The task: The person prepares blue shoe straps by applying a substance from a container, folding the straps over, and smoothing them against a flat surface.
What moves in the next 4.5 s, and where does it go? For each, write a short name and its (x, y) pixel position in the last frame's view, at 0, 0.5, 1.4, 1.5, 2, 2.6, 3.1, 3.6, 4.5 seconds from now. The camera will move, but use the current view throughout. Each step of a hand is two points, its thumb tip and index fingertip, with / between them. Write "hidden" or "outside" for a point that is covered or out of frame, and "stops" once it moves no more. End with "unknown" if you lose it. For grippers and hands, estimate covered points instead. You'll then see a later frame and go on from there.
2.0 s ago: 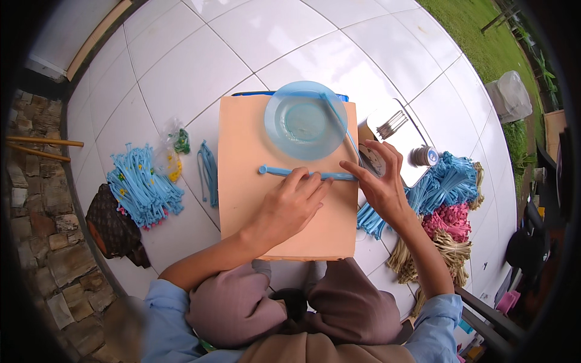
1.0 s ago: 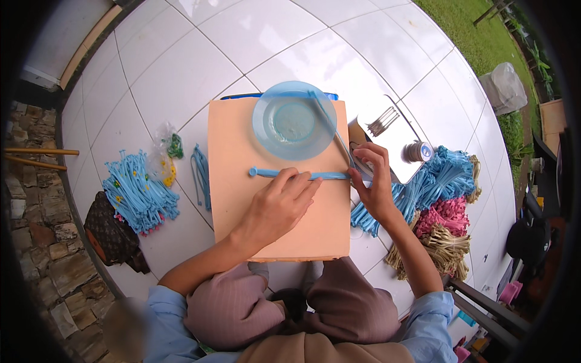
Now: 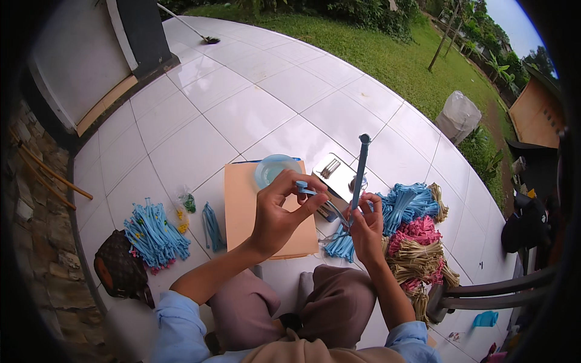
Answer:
blue shoe strap: (352, 211) (327, 238) (324, 219) (306, 203) (147, 198) (212, 223) (209, 222) (209, 222) hidden
left hand: (325, 201)/(322, 192) (307, 200)/(309, 165) (236, 184)/(278, 157) (246, 204)/(269, 170) (111, 191)/(117, 185) (210, 217)/(207, 210) (171, 221)/(169, 216) (341, 170)/(342, 168) (347, 245)/(352, 238)
right hand: (354, 211)/(362, 198) (333, 238)/(345, 221) (333, 222)/(348, 210) (317, 197)/(331, 182) (170, 207)/(173, 205) (213, 241)/(217, 229) (185, 231)/(188, 222) (369, 160)/(369, 150) (352, 245)/(364, 241)

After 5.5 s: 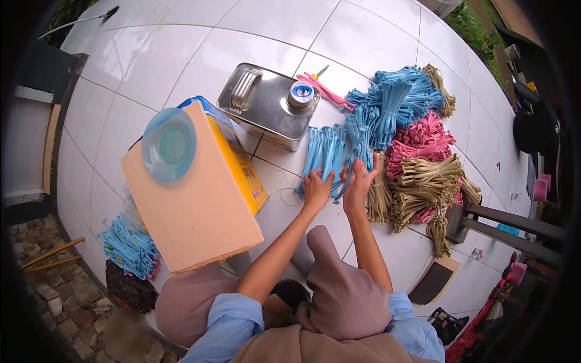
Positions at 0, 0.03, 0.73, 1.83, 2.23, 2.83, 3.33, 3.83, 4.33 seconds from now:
blue shoe strap: (341, 181) (340, 183) (338, 191) (127, 265) (149, 244) (114, 247) (98, 230) (201, 290) (185, 301)
left hand: (334, 172)/(321, 171) (330, 170)/(318, 170) (317, 164)/(317, 173) (147, 284)/(136, 261) (132, 258)/(140, 237) (85, 253)/(100, 250) (113, 269)/(130, 278) (176, 270)/(54, 261) (161, 295)/(174, 264)
right hand: (356, 161)/(374, 154) (353, 160)/(370, 152) (352, 172)/(372, 163) (187, 299)/(175, 232) (178, 264)/(194, 176) (166, 285)/(184, 187) (170, 304)/(188, 176) (239, 351)/(366, 173) outside/(484, 168)

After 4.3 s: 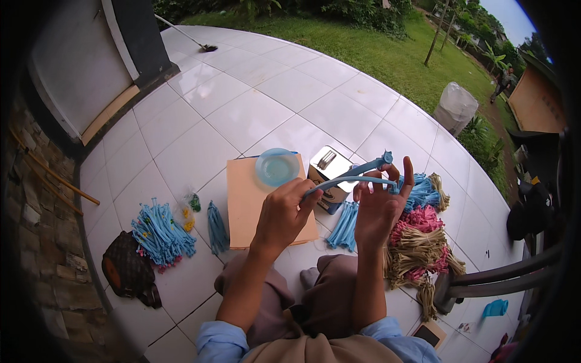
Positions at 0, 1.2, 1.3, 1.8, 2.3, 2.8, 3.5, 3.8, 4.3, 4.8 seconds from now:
blue shoe strap: (350, 177) (359, 197) (346, 200) (313, 202) (308, 198) (309, 193) stops
left hand: (321, 189)/(313, 194) (281, 185)/(275, 176) (281, 192)/(271, 184) (266, 211)/(263, 208) (254, 208)/(262, 205) (259, 206)/(269, 201) (261, 207)/(275, 199) (269, 210)/(278, 199) (287, 215)/(293, 196) (295, 220)/(300, 197)
right hand: (392, 197)/(407, 156) (374, 180)/(381, 143) (358, 189)/(371, 149) (323, 204)/(339, 165) (312, 201)/(328, 163) (315, 197)/(327, 159) (314, 195)/(321, 158) (314, 196)/(318, 162) (313, 195)/(328, 157) (314, 193)/(332, 158)

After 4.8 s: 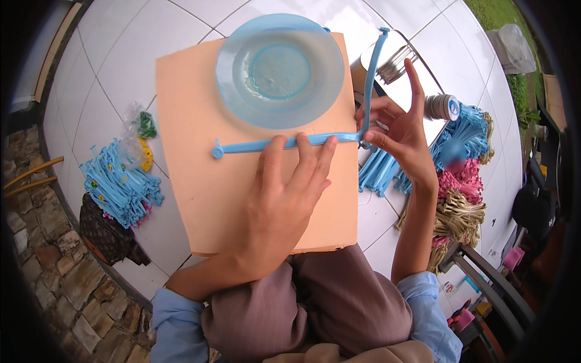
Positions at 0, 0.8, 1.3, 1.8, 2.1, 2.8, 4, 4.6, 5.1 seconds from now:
blue shoe strap: (355, 137) (338, 136) (324, 138) (352, 136) (355, 137) (353, 136) hidden hidden (553, 231)
left hand: (312, 182)/(330, 142) (312, 179)/(317, 153) (314, 177)/(313, 152) (315, 184)/(312, 146) (313, 186)/(315, 147) (295, 170)/(308, 144) unknown
right hand: (362, 136)/(406, 63) (336, 108)/(326, 69) (329, 96)/(277, 91) (364, 119)/(330, 126) (362, 124)/(335, 133) (362, 125)/(382, 105) unknown

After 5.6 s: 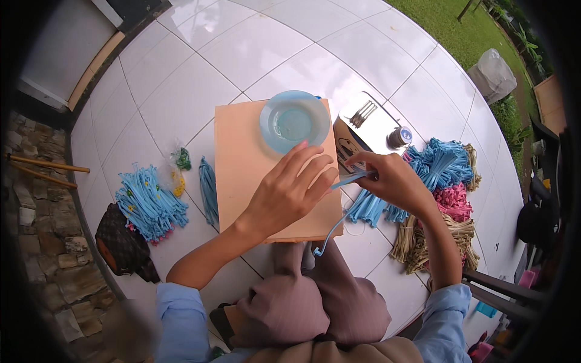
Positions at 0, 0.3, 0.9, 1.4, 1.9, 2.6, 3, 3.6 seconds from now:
blue shoe strap: (359, 177) (350, 177) (339, 160) (333, 152) (334, 155) (335, 154) (329, 156) (321, 157)
left hand: (322, 185)/(331, 171) (323, 197)/(326, 182) (286, 177)/(299, 163) (281, 172)/(297, 161) (281, 175)/(297, 161) (282, 180)/(298, 160) (294, 186)/(302, 163) (298, 186)/(304, 162)
right hand: (361, 181)/(352, 162) (356, 183)/(344, 167) (347, 168)/(345, 142) (340, 156)/(343, 140) (341, 161)/(347, 145) (335, 176)/(347, 148) (339, 173)/(314, 132) (337, 174)/(291, 137)

